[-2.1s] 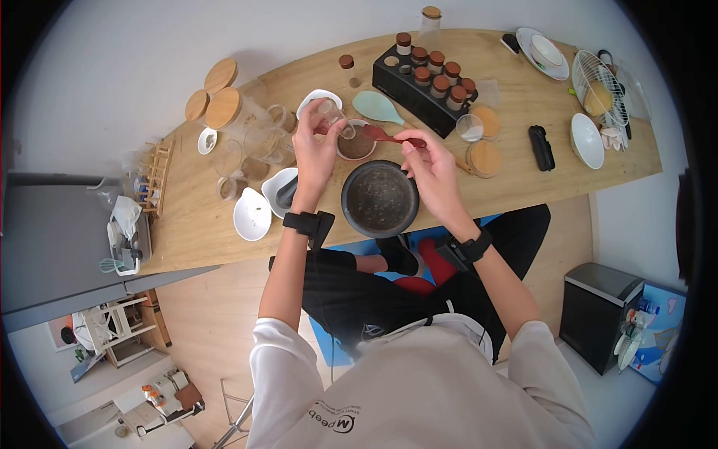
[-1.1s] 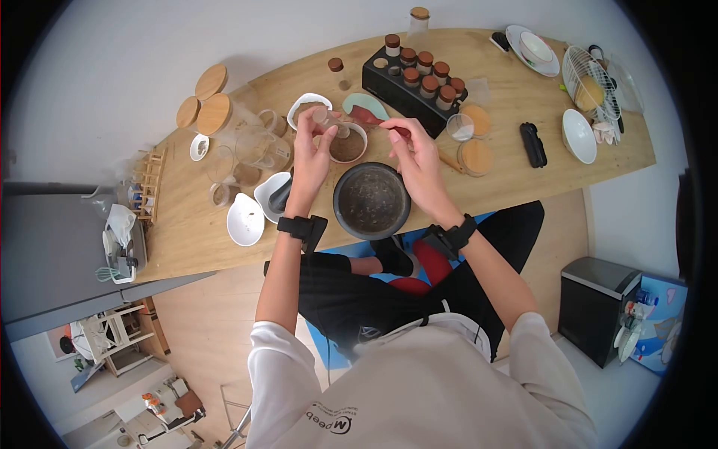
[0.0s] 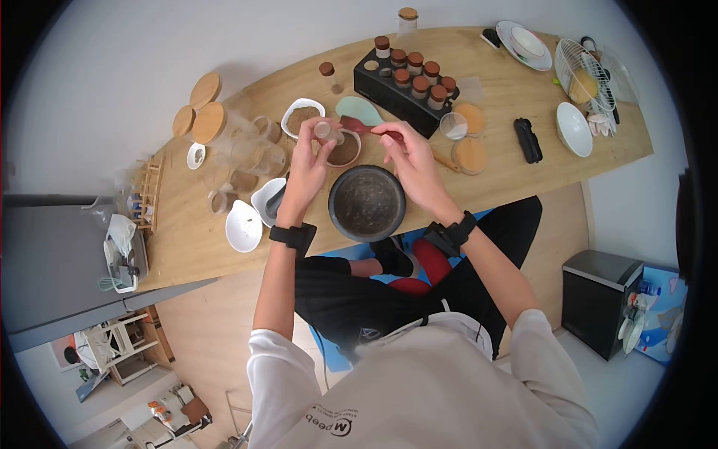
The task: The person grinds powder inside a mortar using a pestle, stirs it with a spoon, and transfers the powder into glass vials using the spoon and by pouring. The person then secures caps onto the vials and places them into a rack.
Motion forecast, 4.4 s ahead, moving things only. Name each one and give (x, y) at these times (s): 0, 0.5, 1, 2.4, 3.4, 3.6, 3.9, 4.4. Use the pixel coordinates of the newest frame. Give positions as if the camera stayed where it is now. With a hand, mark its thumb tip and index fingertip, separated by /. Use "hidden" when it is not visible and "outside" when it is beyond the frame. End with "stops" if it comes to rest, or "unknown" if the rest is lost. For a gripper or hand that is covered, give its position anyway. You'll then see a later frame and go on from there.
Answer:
clear glass vial: (329, 134) (326, 131) (318, 127) (301, 148) (310, 177) (317, 181) (340, 183) (349, 187)
red silicone spoon: (369, 129) (374, 128) (363, 147) (385, 207) (390, 222) stops
brown vial cap: hidden hidden hidden (408, 169) (410, 172) (395, 152) (348, 165) (335, 178)
left hand: (333, 144)/(330, 122) (333, 142)/(327, 122) (324, 123)/(307, 112) (306, 147)/(291, 143) (307, 186)/(304, 171) (320, 188)/(312, 172) (346, 192)/(329, 175) (361, 199)/(347, 171)
right hand: (386, 137)/(377, 131) (390, 135)/(381, 131) (379, 144)/(369, 145) (403, 226)/(395, 217) (415, 176)/(411, 160) (403, 162)/(398, 144) (368, 171)/(353, 147) (371, 180)/(346, 159)

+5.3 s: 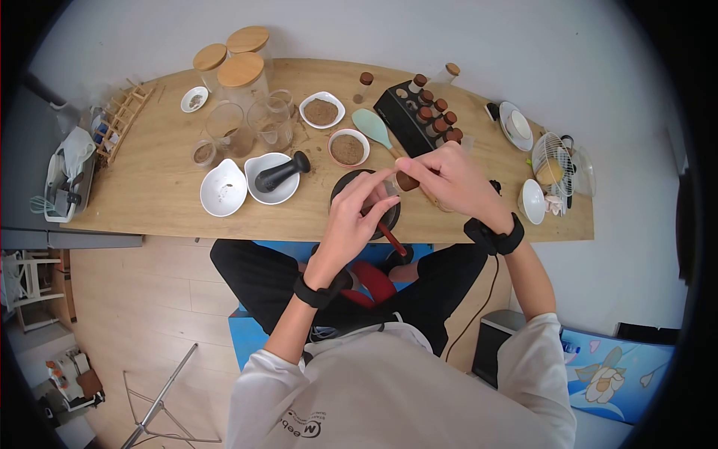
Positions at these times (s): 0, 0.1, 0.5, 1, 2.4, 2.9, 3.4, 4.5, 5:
clear glass vial: (384, 189) (383, 187) (387, 176) (349, 158) (335, 165) (335, 161) (329, 174) (386, 192) (394, 193)
brown vial cap: (407, 180) (405, 178) (412, 194) hidden hidden hidden hidden (408, 187) (418, 188)
left hand: (393, 202)/(391, 171) (394, 203)/(390, 172) (392, 192)/(386, 162) (360, 166)/(348, 146) (343, 172)/(318, 148) (342, 162)/(316, 142) (344, 183)/(330, 157) (396, 204)/(391, 174) (403, 207)/(399, 180)
right hand: (400, 170)/(416, 183) (400, 165)/(412, 180) (413, 158)/(418, 161) (476, 218)/(463, 224) (315, 211)/(311, 209) (316, 239)/(313, 237) (373, 260)/(372, 257) (414, 197)/(402, 172) (414, 197)/(430, 188)

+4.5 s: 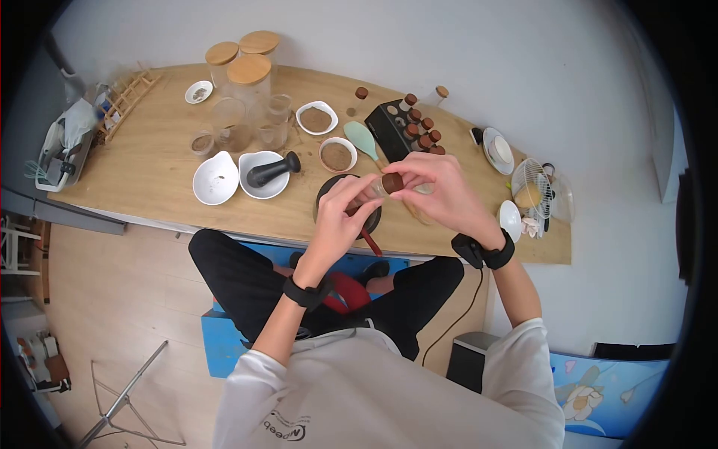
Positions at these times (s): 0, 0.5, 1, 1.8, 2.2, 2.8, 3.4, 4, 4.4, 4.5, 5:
clear glass vial: (370, 192) (378, 195) (362, 195) (368, 192) (372, 192) (382, 199) (382, 194) (386, 201) (387, 205) (386, 204) (381, 202)
brown vial cap: (392, 182) (399, 185) (383, 186) (388, 183) (390, 180) (401, 190) (405, 181) (403, 190) (405, 199) (403, 199) (399, 194)
left hand: (378, 204)/(376, 176) (385, 208)/(383, 183) (367, 209)/(368, 183) (374, 204)/(373, 177) (377, 204)/(379, 176) (392, 212)/(393, 180) (387, 210)/(384, 182) (391, 217)/(392, 188) (390, 218)/(395, 190) (390, 216)/(395, 188) (388, 217)/(388, 188)
right hand: (396, 195)/(386, 172) (396, 195)/(411, 190) (379, 197)/(382, 184) (390, 193)/(387, 175) (386, 187)/(401, 187) (398, 177)/(409, 187) (408, 195)/(401, 172) (402, 201)/(409, 191) (397, 187)/(411, 201) (397, 186)/(410, 200) (398, 188)/(403, 189)

